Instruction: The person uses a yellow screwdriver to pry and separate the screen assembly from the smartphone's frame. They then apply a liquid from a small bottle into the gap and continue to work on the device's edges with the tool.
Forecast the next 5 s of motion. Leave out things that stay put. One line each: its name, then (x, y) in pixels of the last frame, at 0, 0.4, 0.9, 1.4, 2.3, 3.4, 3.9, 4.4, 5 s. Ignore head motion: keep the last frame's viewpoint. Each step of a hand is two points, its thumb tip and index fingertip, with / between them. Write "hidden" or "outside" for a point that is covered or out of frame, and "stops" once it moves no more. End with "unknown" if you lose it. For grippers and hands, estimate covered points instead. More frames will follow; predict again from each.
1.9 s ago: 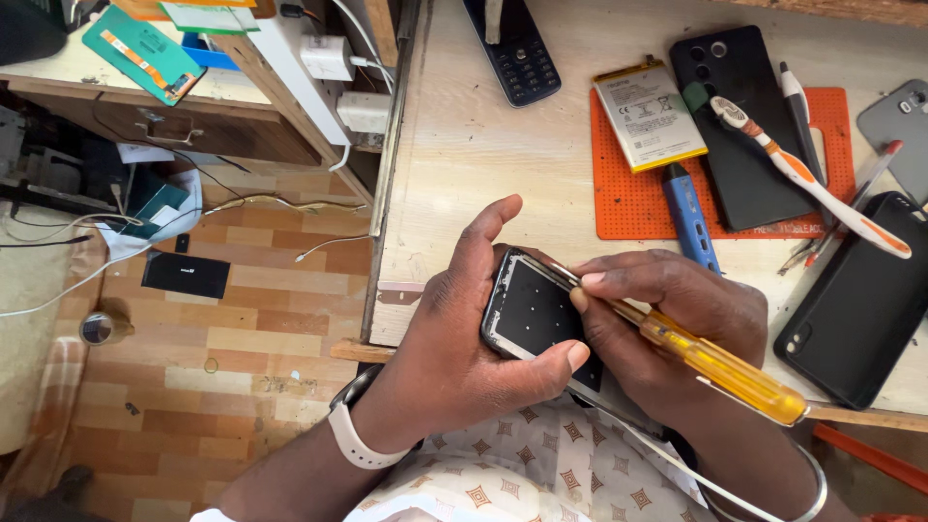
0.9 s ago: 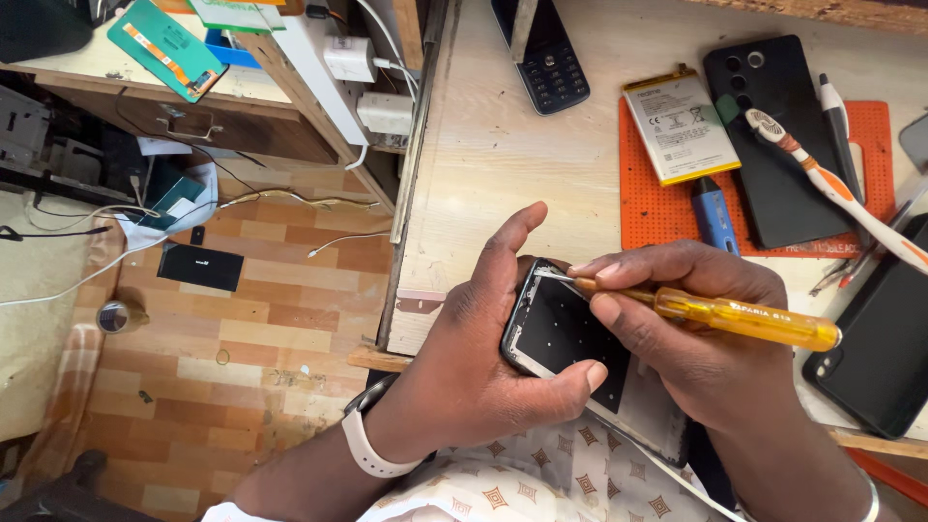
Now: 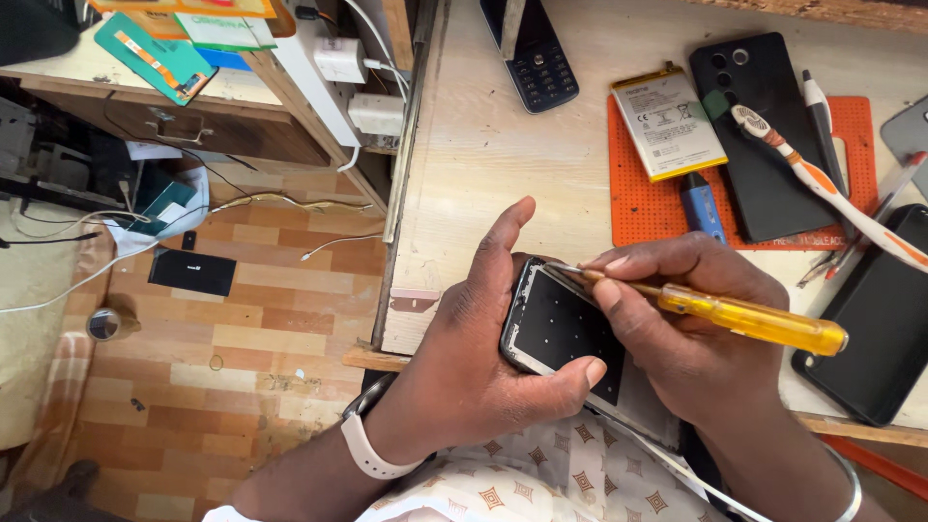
yellow screwdriver: (703, 306) (695, 310) (685, 310) (684, 300) (681, 309) (693, 297) (687, 298) (761, 276) (680, 196)
left hand: (590, 376)/(520, 202) (589, 376)/(521, 201) (585, 375)/(524, 201) (586, 373)/(522, 201) (583, 370)/(518, 200) (582, 372)/(519, 199) (583, 368)/(519, 199) (586, 364)/(499, 185) (572, 397)/(517, 208)
right hand: (611, 288)/(622, 269) (604, 293)/(617, 273) (586, 296)/(597, 276) (593, 291)/(602, 271) (589, 291)/(599, 270) (599, 275)/(613, 261) (592, 286)/(604, 269) (660, 238)/(653, 208) (598, 198)/(591, 173)

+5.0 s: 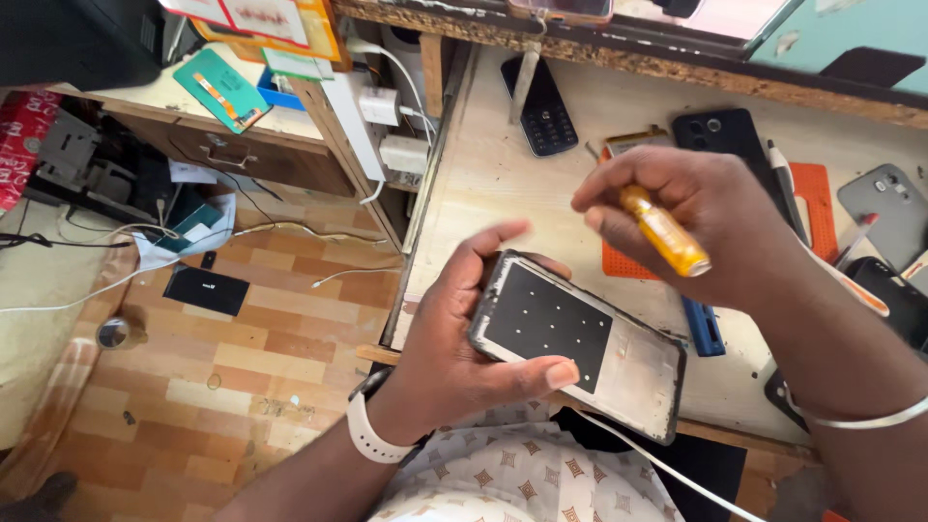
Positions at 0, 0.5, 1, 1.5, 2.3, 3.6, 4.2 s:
smartphone frame with black dotted panel: (580, 344) (563, 335) (537, 312) (551, 322) stops
yellow screwdriver: (652, 222) (672, 158) (670, 138) stops
orange and white toothbrush: (829, 270) (829, 270) (784, 227) (576, 229) (552, 241) (662, 244) (666, 213)
left hand: (565, 375)/(523, 228) (547, 348)/(514, 241) (494, 285)/(489, 210) (519, 297)/(512, 225) (518, 285)/(525, 250) (521, 292)/(528, 250) (517, 292)/(527, 257)
right hand: (589, 224)/(584, 204) (628, 194)/(694, 204) (757, 222)/(767, 179) (592, 249)/(546, 193) (577, 273)/(528, 234) (630, 280)/(620, 252) (627, 218)/(645, 218)

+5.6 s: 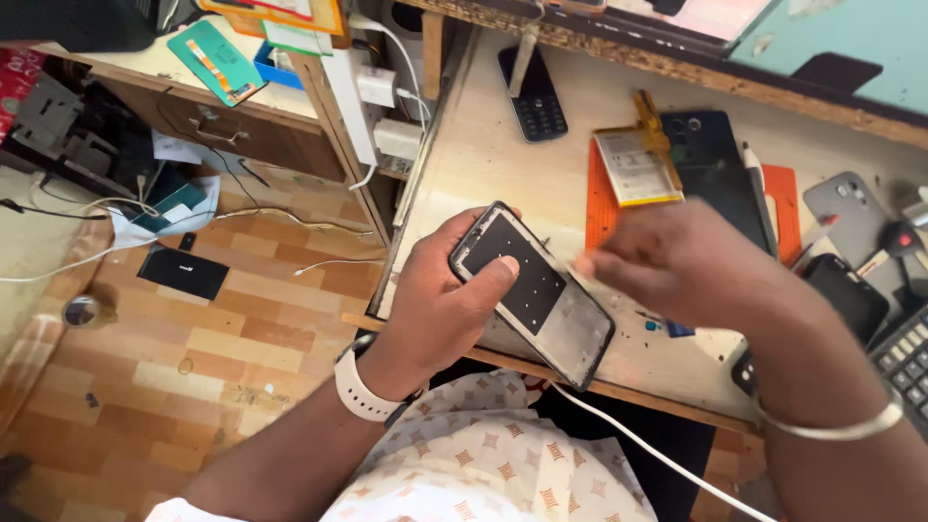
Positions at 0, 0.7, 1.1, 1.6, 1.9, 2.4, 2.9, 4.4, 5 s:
smartphone frame with black dotted panel: (534, 294) (534, 293) (534, 288) (536, 293) (537, 295) (543, 346) (540, 348) (530, 332) (530, 318)
orange and white toothbrush: hidden (697, 197) (664, 250) (682, 211) (678, 214) (634, 246) (643, 233) (593, 315) (718, 403)
left hand: (507, 265)/(512, 222) (482, 248)/(495, 211) (477, 243)/(490, 205) (482, 243)/(494, 206) (483, 247)/(494, 205) (517, 282)/(533, 225) (513, 287)/(533, 230) (498, 266)/(502, 213) (485, 256)/(492, 209)
right hand: (569, 264)/(610, 277) (695, 218)/(690, 233) (602, 274)/(596, 268) (649, 185)/(642, 219) (648, 195)/(630, 229) (566, 235)/(608, 252) (567, 229)/(608, 246) (606, 319)/(667, 319) (679, 374)/(737, 359)

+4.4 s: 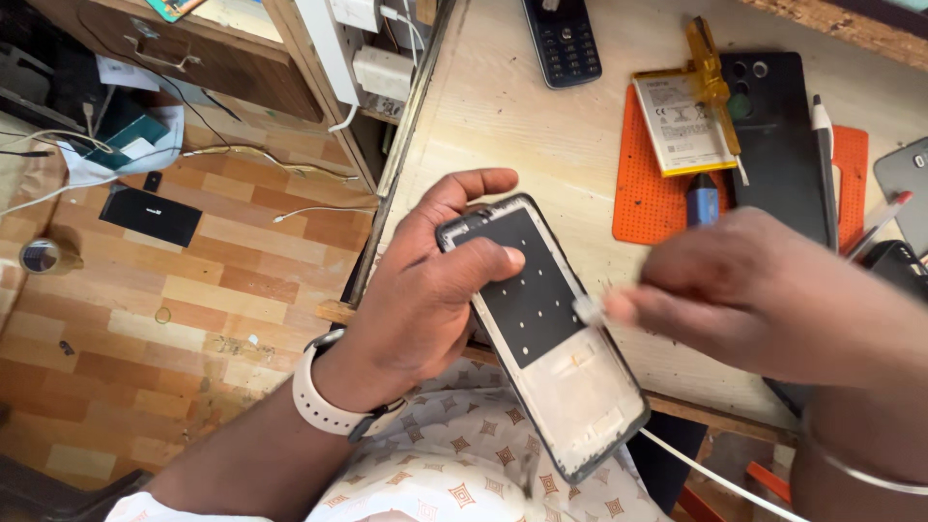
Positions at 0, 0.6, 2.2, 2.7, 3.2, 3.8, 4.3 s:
smartphone frame with black dotted panel: (544, 336) (544, 317) (529, 284) (525, 286) (515, 303) (552, 270) (616, 212)
orange and white toothbrush: (616, 310) (773, 442) (739, 222) hidden hidden hidden hidden
left hand: (509, 255)/(515, 182) (492, 240)/(503, 176) (480, 234)/(477, 162) (465, 238)/(459, 220) (462, 268)/(461, 223) (497, 214)/(502, 175) (578, 169)/(557, 120)
right hand: (634, 320)/(706, 321) (728, 406)/(797, 386) (732, 253)/(727, 237) unknown

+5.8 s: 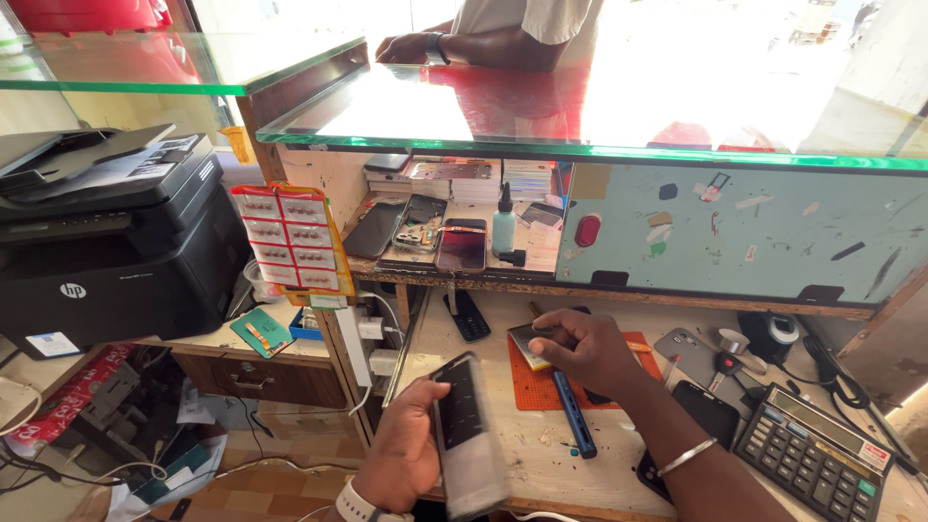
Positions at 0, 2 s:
left hand: (445, 380)/(452, 377) (449, 436)/(439, 416)

